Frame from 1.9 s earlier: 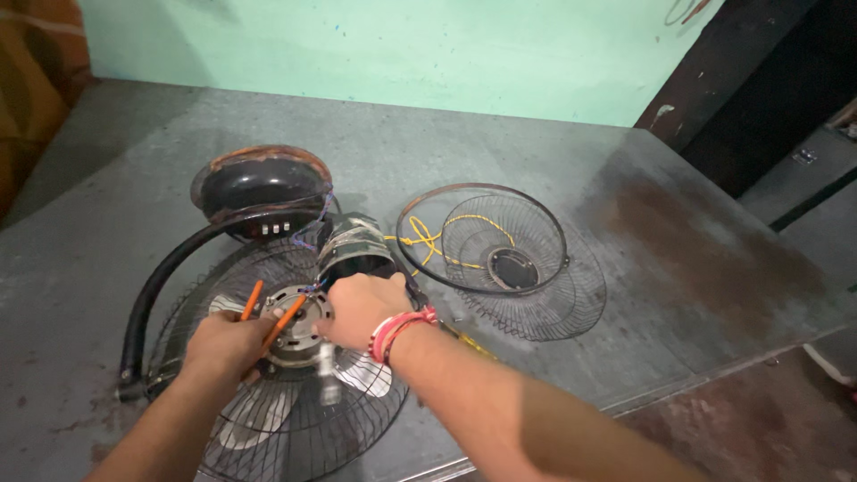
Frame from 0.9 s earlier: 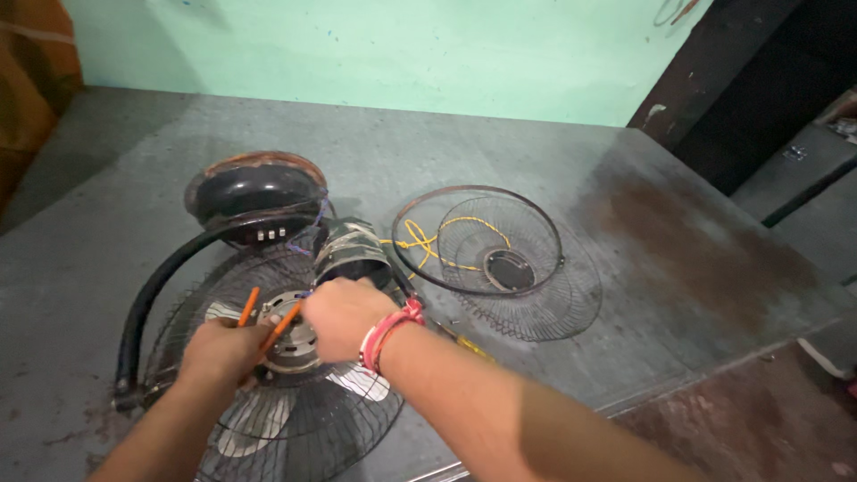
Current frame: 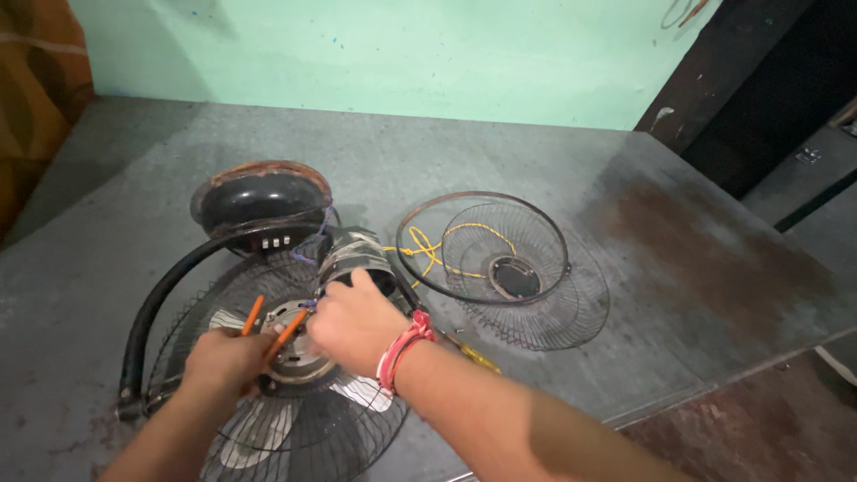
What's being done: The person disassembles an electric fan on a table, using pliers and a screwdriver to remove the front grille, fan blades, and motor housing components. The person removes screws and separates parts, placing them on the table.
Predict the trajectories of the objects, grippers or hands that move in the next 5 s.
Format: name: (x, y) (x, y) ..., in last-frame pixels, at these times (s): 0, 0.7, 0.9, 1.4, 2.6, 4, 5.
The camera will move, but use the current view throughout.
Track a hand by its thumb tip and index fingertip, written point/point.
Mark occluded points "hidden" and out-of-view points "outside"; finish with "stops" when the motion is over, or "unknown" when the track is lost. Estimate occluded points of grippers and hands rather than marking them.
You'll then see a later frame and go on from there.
orange-handled pliers: (264, 345) (233, 319) (267, 264) (466, 240) (485, 317) hidden (444, 335)
left hand: (279, 328)/(263, 353) (253, 275)/(251, 324) (300, 210)/(298, 247) (481, 188)/(484, 208) (445, 340)/(437, 355) (203, 412)/(172, 410) (243, 390)/(241, 371)
right hand: (318, 350)/(332, 339) (325, 340)/(323, 344) (330, 341)/(321, 342) (501, 235)/(471, 256) (509, 332)/(515, 330) (328, 355)/(317, 346) (297, 371)/(293, 369)

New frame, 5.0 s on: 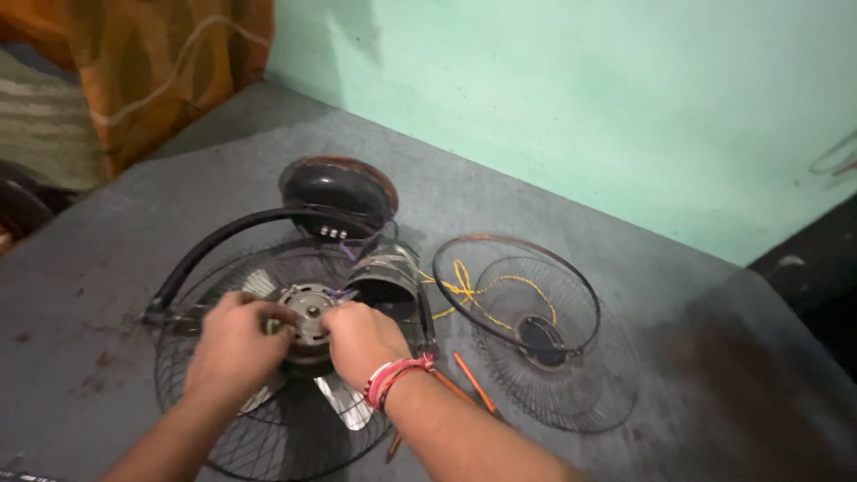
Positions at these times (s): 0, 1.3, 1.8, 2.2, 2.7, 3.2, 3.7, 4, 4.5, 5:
small metal bracket: hidden hidden (338, 307) (329, 303) (350, 295) (327, 300) (309, 305) (298, 309) (299, 308) (305, 304)
left hand: (281, 335)/(286, 320) (350, 307)/(335, 327) (329, 311)/(325, 320) (319, 314)/(316, 319) (359, 304)/(330, 316) (311, 313)/(303, 329) (296, 305)/(289, 332) (293, 304)/(283, 331) (296, 307)/(289, 329) (308, 300)/(297, 330)
right hand: (329, 338)/(326, 336) (343, 353)/(342, 357) (340, 367)/(340, 370) (338, 365)/(332, 368) (342, 372)/(334, 369) (345, 363)/(333, 365) (339, 344)/(331, 343) (328, 346)/(336, 342) (339, 345)/(334, 348) (331, 342)/(322, 340)

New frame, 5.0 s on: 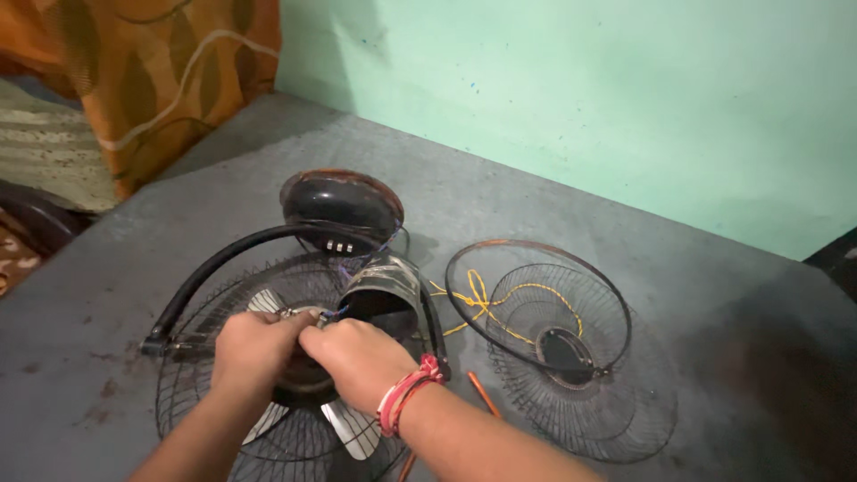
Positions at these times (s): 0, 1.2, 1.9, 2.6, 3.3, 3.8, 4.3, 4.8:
small metal bracket: (305, 317) (322, 320) (318, 312) hidden hidden (337, 301) (363, 325) (454, 420)
left hand: (309, 313)/(300, 343) (316, 315)/(314, 332) (313, 318)/(311, 331) (304, 317)/(305, 331) (312, 317)/(304, 338) (322, 292)/(332, 313) (360, 335)/(366, 343) (441, 411)/(448, 416)
right hand: (331, 357)/(321, 355) (331, 375)/(335, 383) (332, 345)/(330, 347) (332, 357)/(327, 358) (326, 365)/(320, 357) (360, 326)/(366, 309) (396, 372)/(397, 357) (513, 462)/(497, 457)

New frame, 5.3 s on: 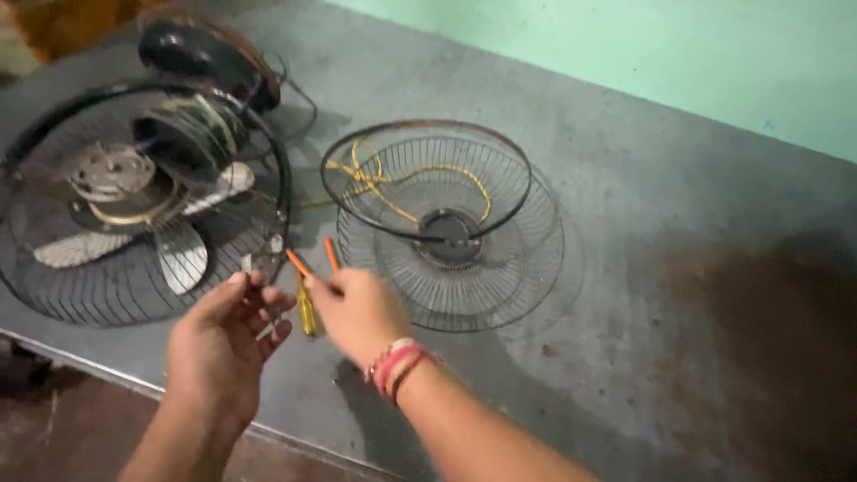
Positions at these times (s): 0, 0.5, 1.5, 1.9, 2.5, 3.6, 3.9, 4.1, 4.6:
small metal bracket: (258, 288) (122, 230) outside outside hidden outside outside outside (4, 224)
left hand: (234, 280)/(252, 286) (120, 181)/(156, 199) outside outside/(16, 36) (116, 73)/(114, 77) outside outside outside (48, 252)/(32, 235)
right hand: (313, 293)/(320, 303) (165, 169)/(177, 166) outside/(5, 137) (36, 39)/(90, 60) (160, 101)/(179, 112) outside (35, 90)/(48, 70) (113, 169)/(132, 172) (52, 225)/(69, 220)

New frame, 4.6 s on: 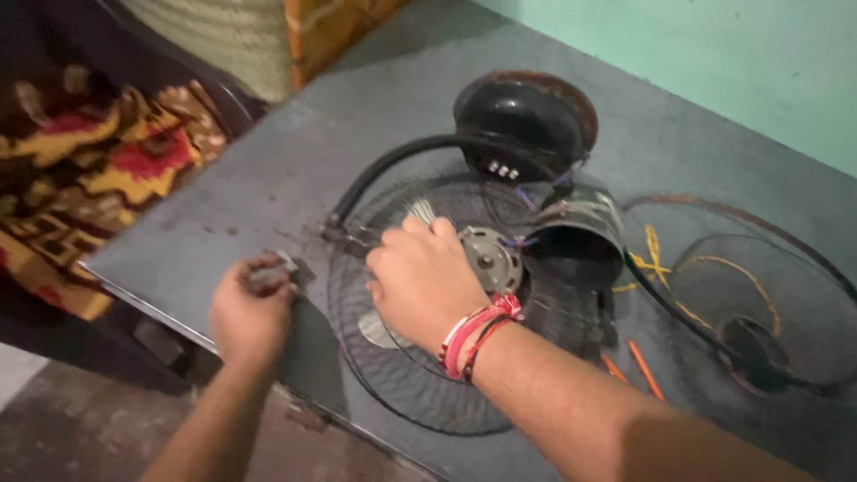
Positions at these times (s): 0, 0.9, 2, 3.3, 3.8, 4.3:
left hand: (290, 290)/(273, 269) (414, 303)/(403, 288) (440, 274)/(430, 268) (446, 241)/(442, 230) (445, 239)/(442, 226) (443, 248)/(440, 239)
right hand: (371, 289)/(383, 283) (431, 287)/(436, 280) (459, 227)/(465, 229) (490, 250)/(495, 246) (502, 255)/(514, 251) (485, 258)/(501, 259)

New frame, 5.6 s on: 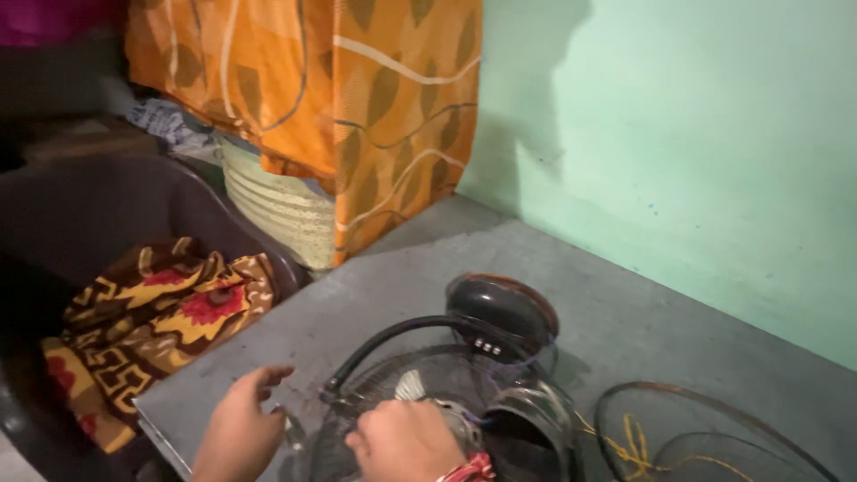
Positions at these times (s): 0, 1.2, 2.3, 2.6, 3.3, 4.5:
small metal bracket: (292, 432) hidden (582, 478) outside (594, 481) (624, 432)
left hand: (285, 410)/(286, 370) (266, 440)/(268, 429) (575, 439)/(590, 458) outside (597, 464)/outside (616, 429)/(603, 453)
right hand: (356, 449)/(379, 448) outside outside outside outside outside

